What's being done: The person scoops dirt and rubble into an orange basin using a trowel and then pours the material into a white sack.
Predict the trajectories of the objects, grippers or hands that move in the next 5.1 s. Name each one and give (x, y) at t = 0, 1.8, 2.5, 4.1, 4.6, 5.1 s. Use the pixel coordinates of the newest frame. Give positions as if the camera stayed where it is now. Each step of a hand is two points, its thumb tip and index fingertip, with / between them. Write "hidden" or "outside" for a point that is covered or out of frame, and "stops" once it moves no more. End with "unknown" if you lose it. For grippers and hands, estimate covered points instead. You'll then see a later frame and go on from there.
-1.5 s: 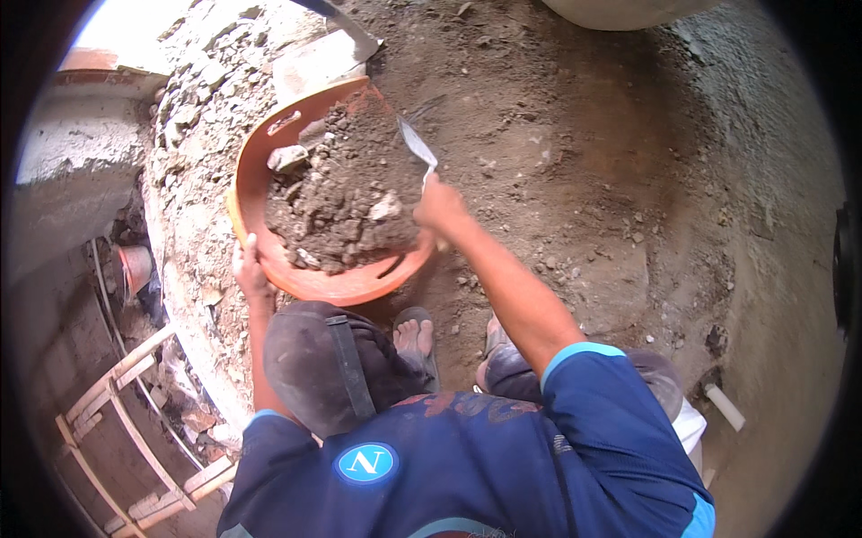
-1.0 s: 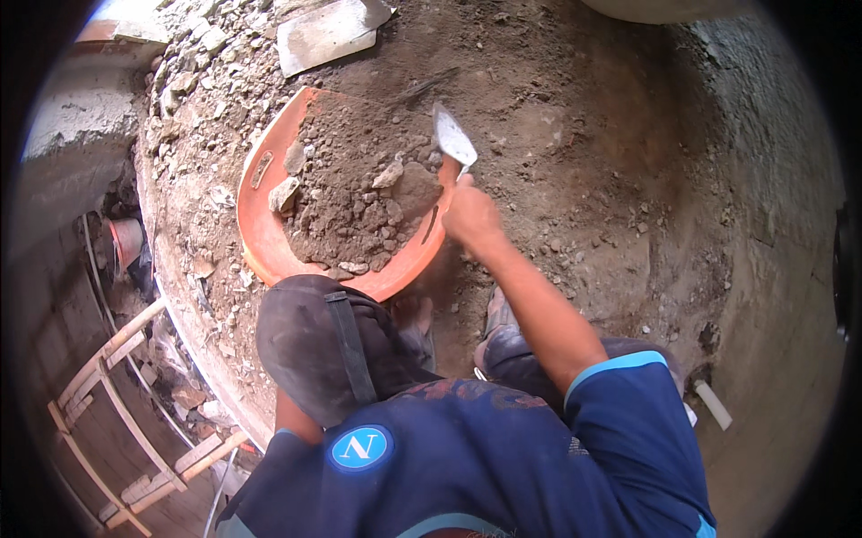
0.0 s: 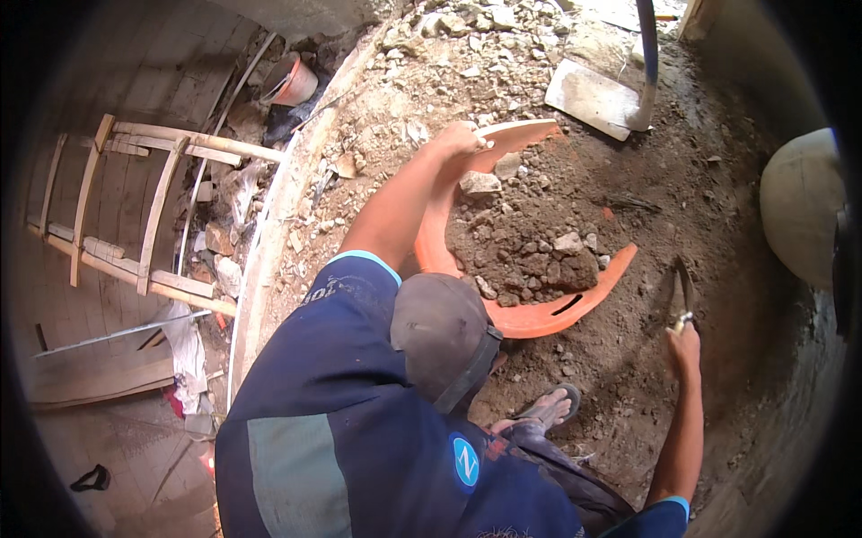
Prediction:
orange plastic basin: (523, 231) (585, 282) hidden hidden hidden hidden
metal trowel with wooden handle: (681, 301) (725, 301) stops
left hand: (482, 143)/(473, 137) (536, 170)/(521, 216) unknown
right hand: (666, 323)/(678, 321) (655, 360)/(619, 368) unknown

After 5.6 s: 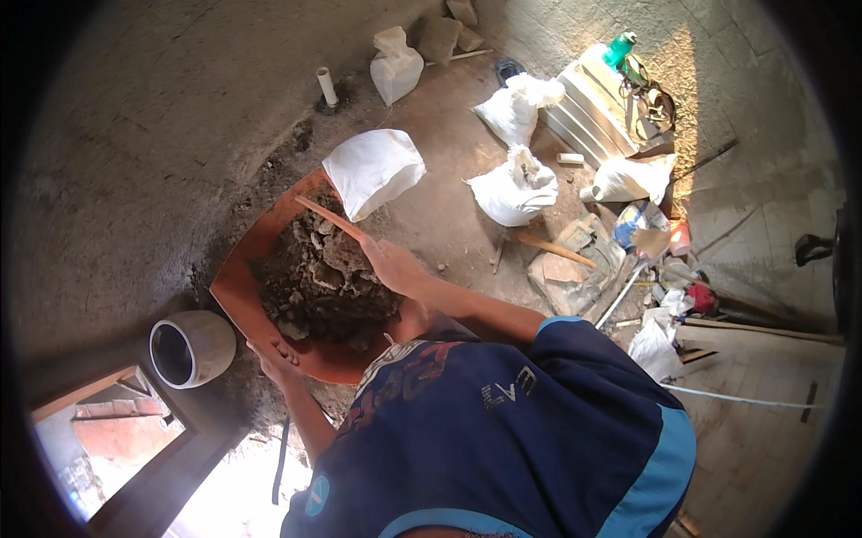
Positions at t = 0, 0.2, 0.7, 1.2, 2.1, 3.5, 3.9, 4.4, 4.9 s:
orange plastic basin: (317, 280) (311, 280) (305, 290) (312, 269) (337, 231) (385, 143) (382, 167) (372, 141) (374, 144)
white woven sack with frayed edge: (396, 66) (396, 66) (396, 66) (396, 66) (396, 66) (396, 66) (396, 66) (396, 66) (301, 76)
left hand: (248, 343)/(275, 342) (250, 349)/(277, 347) (251, 360)/(276, 355) (242, 328)/(269, 328) (205, 286)/(247, 292) (339, 149)/(335, 163) (347, 171)/(350, 179) (308, 169)/(295, 171) (293, 103)/(287, 101)
right hand: (368, 239)/(379, 259) (361, 237)/(373, 254) (345, 234)/(361, 253) (368, 229)/(377, 248) (474, 217)/(460, 246) (414, 123)/(419, 129) (408, 137)/(416, 134) (380, 96)/(392, 94) (304, 79)/(310, 78)

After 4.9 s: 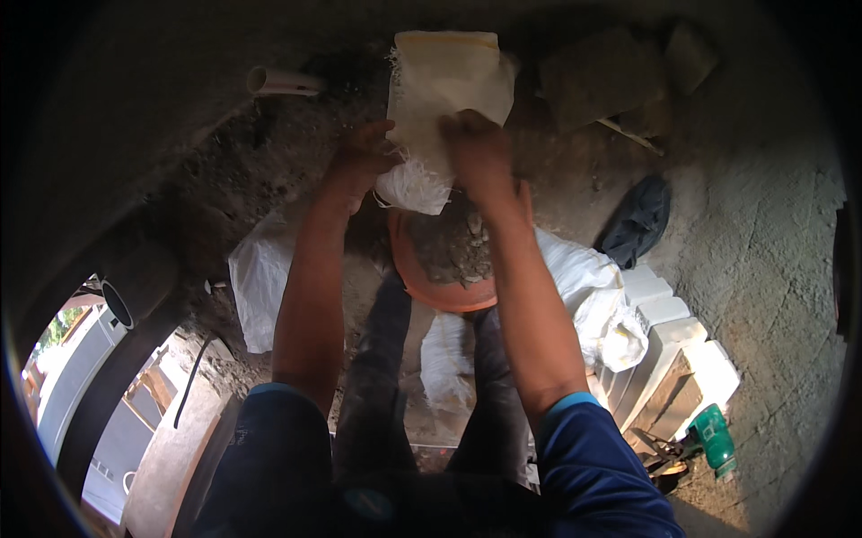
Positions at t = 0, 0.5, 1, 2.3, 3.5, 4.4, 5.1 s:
white woven sack with frayed edge: (444, 114) (458, 136) (451, 141) (458, 156) (445, 144) (452, 143) (452, 152)
left hand: (390, 156)/(389, 127) (369, 129)/(347, 109) (412, 115)/(397, 104) (371, 149)/(361, 145) (354, 165)/(340, 147) (385, 179)/(378, 175) (391, 136)/(392, 119)
right hand: (442, 130)/(454, 132) (539, 217)/(542, 223) (505, 162)/(517, 157) (536, 132)/(540, 142) (528, 124)/(517, 128) (489, 57)/(492, 66) (525, 135)/(522, 121)

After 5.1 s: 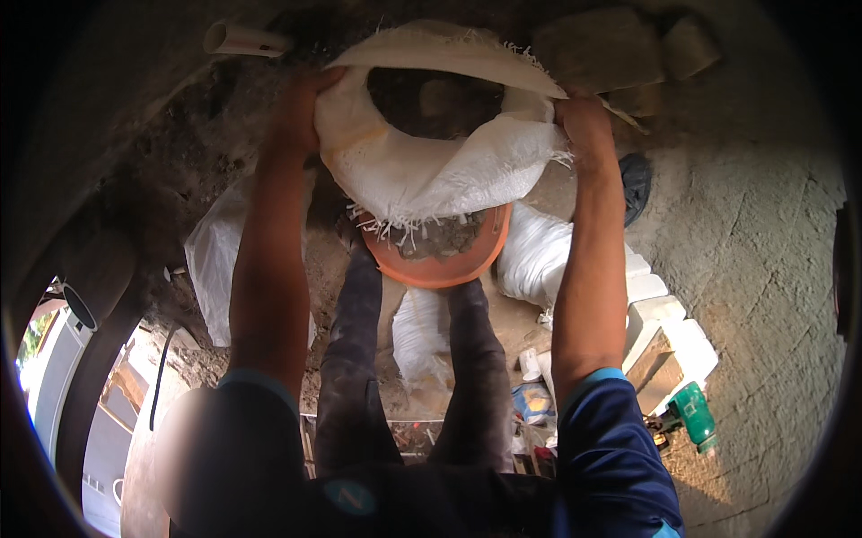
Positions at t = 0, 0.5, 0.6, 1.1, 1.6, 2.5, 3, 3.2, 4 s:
orange plastic basin: (435, 242) (435, 242) (435, 242) (435, 242) (435, 242) (435, 242) (435, 242) (452, 195) (448, 203)
white woven sack with frayed edge: (438, 124) (429, 120) (435, 100) (454, 117) (436, 107) (430, 89) (455, 67) stops
left hand: (342, 99)/(344, 73) (382, 161)/(363, 156) (380, 158)/(365, 143) (363, 145)/(318, 113) (350, 62)/(354, 43) (333, 57)/(344, 26) (337, 172)/(329, 170) (349, 190)/(340, 179) (371, 210)/(357, 204)
right hand: (551, 108)/(546, 84) (528, 111)/(519, 88) (542, 104)/(533, 76) (510, 144)/(566, 150) (556, 145)/(553, 140) (521, 91)/(535, 77) (518, 208)/(517, 214) (506, 196)/(492, 209) (485, 211)/(475, 227)

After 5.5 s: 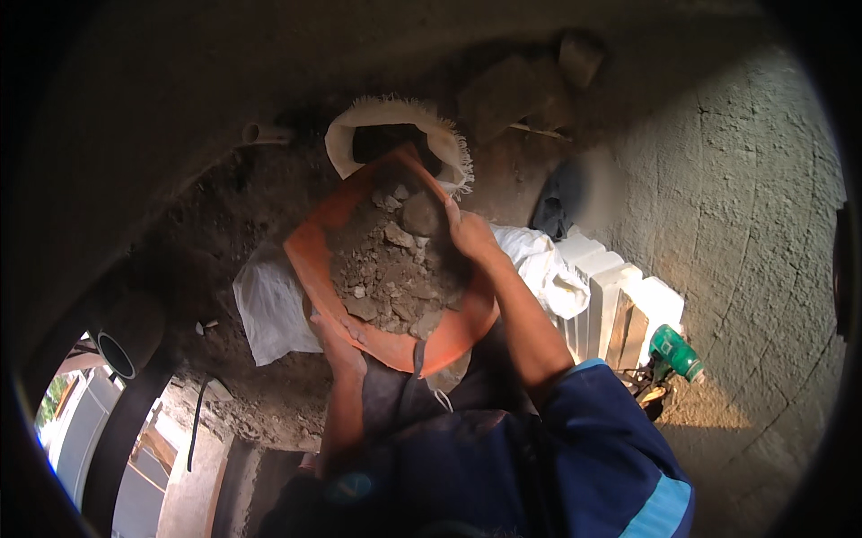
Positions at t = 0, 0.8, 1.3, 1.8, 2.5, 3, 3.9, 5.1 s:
orange plastic basin: (393, 262) (407, 224) (420, 208) (417, 212) (406, 216) (403, 208) (415, 223) (418, 223)
white woven sack with frayed edge: (397, 137) (397, 137) (397, 137) (397, 137) (397, 137) (389, 135) (391, 165) (400, 169)
left hand: (312, 319)/(341, 320) (331, 280)/(355, 297) (354, 259)/(372, 282) (362, 248)/(369, 266) (360, 240)/(371, 262) (367, 239)/(384, 261) (354, 238)/(367, 250) (349, 223)/(353, 228)
right hand: (453, 204)/(454, 222) (453, 198)/(454, 219) (475, 193)/(471, 215) (469, 196)/(469, 219) (454, 186)/(469, 190) (367, 161)/(372, 159) (444, 173)/(445, 165) (466, 212)/(463, 216)

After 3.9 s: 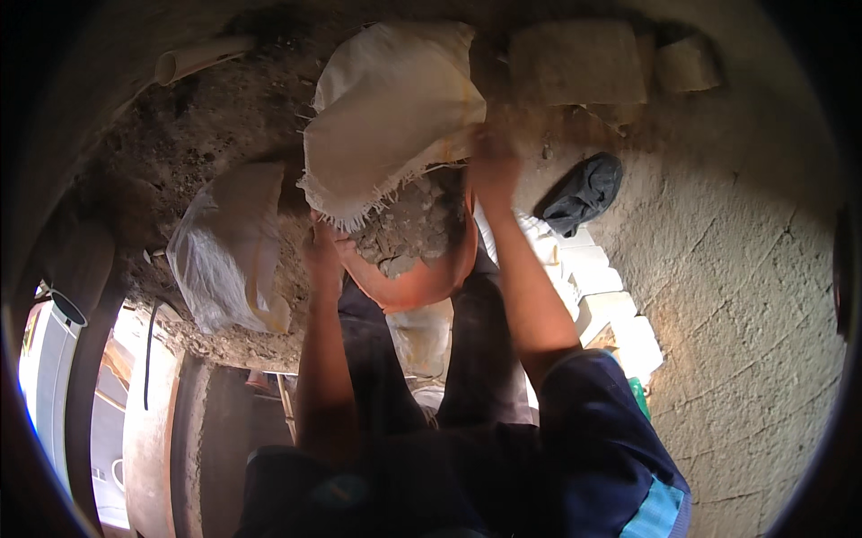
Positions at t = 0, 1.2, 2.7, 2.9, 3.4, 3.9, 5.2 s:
orange plastic basin: (408, 235) (405, 241) (432, 263) (435, 263) (415, 246) (412, 253) (195, 489)
white woven sack with frayed edge: (391, 118) (407, 119) (406, 116) (406, 120) (394, 86) (380, 92) outside
left hand: (317, 215)/(333, 224) (312, 192)/(319, 188) (315, 169)/(321, 189) (313, 176)/(321, 198) (270, 136)/(281, 150) (263, 133)/(273, 160) (114, 435)/(128, 424)
right hand: (470, 149)/(475, 136) (479, 194)/(473, 196) (517, 162)/(516, 177) (518, 167)/(519, 182) (530, 128)/(529, 138) (525, 137)/(520, 154) outside

